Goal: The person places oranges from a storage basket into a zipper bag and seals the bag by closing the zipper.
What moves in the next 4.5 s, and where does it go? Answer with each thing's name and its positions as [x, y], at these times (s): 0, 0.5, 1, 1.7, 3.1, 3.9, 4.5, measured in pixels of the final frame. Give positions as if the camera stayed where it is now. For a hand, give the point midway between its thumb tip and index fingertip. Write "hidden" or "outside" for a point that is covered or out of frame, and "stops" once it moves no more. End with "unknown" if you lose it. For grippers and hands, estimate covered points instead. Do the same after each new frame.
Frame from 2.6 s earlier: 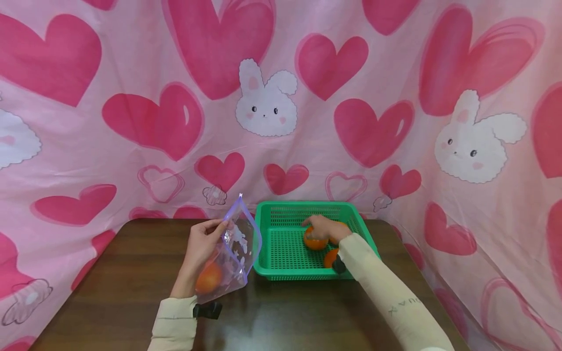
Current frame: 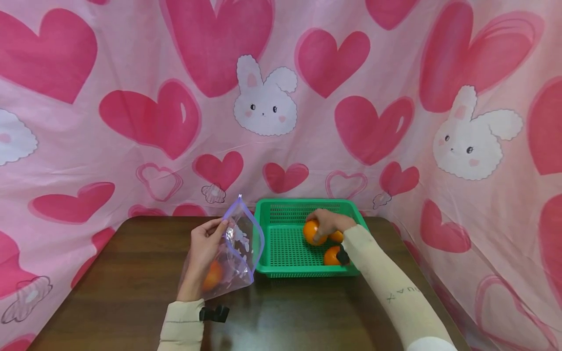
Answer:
orange: [314, 232] [312, 231] [310, 230] [303, 226] [291, 222] [280, 221] [271, 225]
right hand: [310, 233] [308, 232] [306, 231] [299, 228] [285, 226] [275, 225] [268, 229]

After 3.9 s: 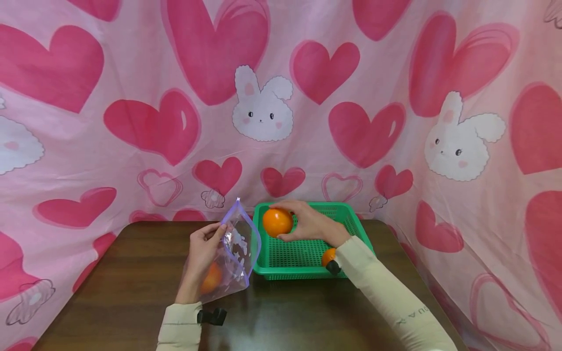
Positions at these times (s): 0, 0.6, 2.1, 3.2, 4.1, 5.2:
orange: [278, 222] [269, 226] [250, 236] [247, 241] [246, 241] [224, 271]
left hand: [224, 227] [224, 226] [223, 224] [223, 223] [222, 222] [217, 217]
right hand: [273, 226] [266, 230] [246, 240] [243, 245] [241, 246] [262, 236]

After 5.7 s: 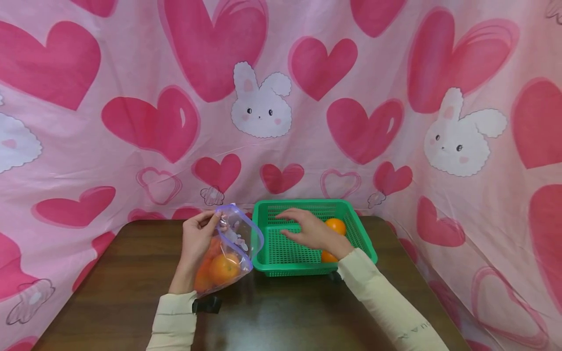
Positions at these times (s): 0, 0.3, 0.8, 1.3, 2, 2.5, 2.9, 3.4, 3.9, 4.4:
right hand: [278, 228] [289, 229] [299, 231] [306, 237] [314, 248] [321, 255] [323, 254] stops

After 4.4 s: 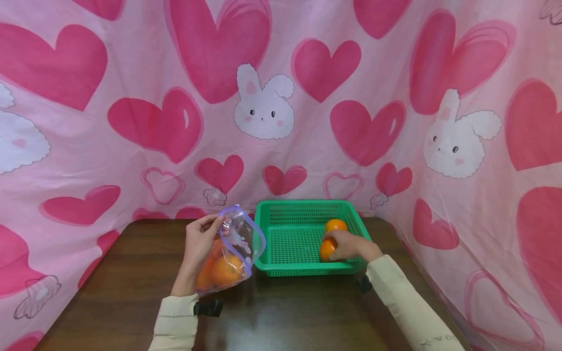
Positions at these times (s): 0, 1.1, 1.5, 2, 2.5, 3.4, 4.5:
orange: [330, 251] [318, 233] [312, 230] [304, 225] [296, 225] [277, 231] [257, 239]
right hand: [327, 254] [313, 237] [307, 234] [299, 231] [291, 230] [273, 236] [254, 245]

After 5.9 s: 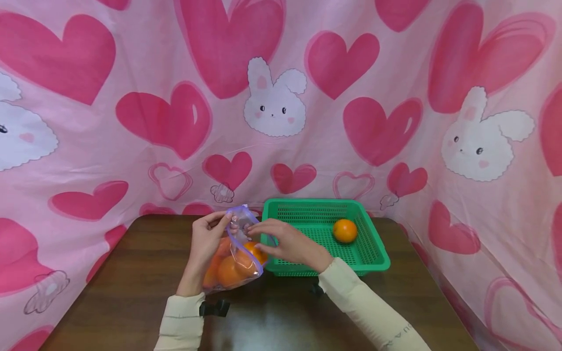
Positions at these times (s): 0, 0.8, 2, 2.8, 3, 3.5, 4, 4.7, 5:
right hand: [251, 246] [272, 233] [308, 219] [324, 217] [328, 222] [335, 231] [337, 236] [336, 235] [336, 231]

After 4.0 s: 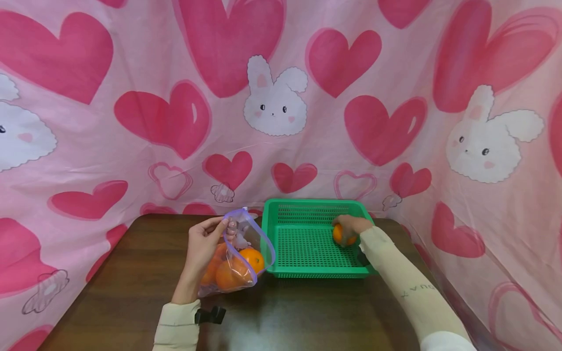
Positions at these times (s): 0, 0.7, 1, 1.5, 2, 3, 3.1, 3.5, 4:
orange: [343, 234] [342, 233] [342, 230] [343, 230] [338, 227] [317, 223] [315, 223] [308, 225] [298, 232]
right hand: [338, 237] [337, 236] [337, 232] [336, 230] [330, 227] [311, 226] [309, 226] [300, 228] [290, 233]

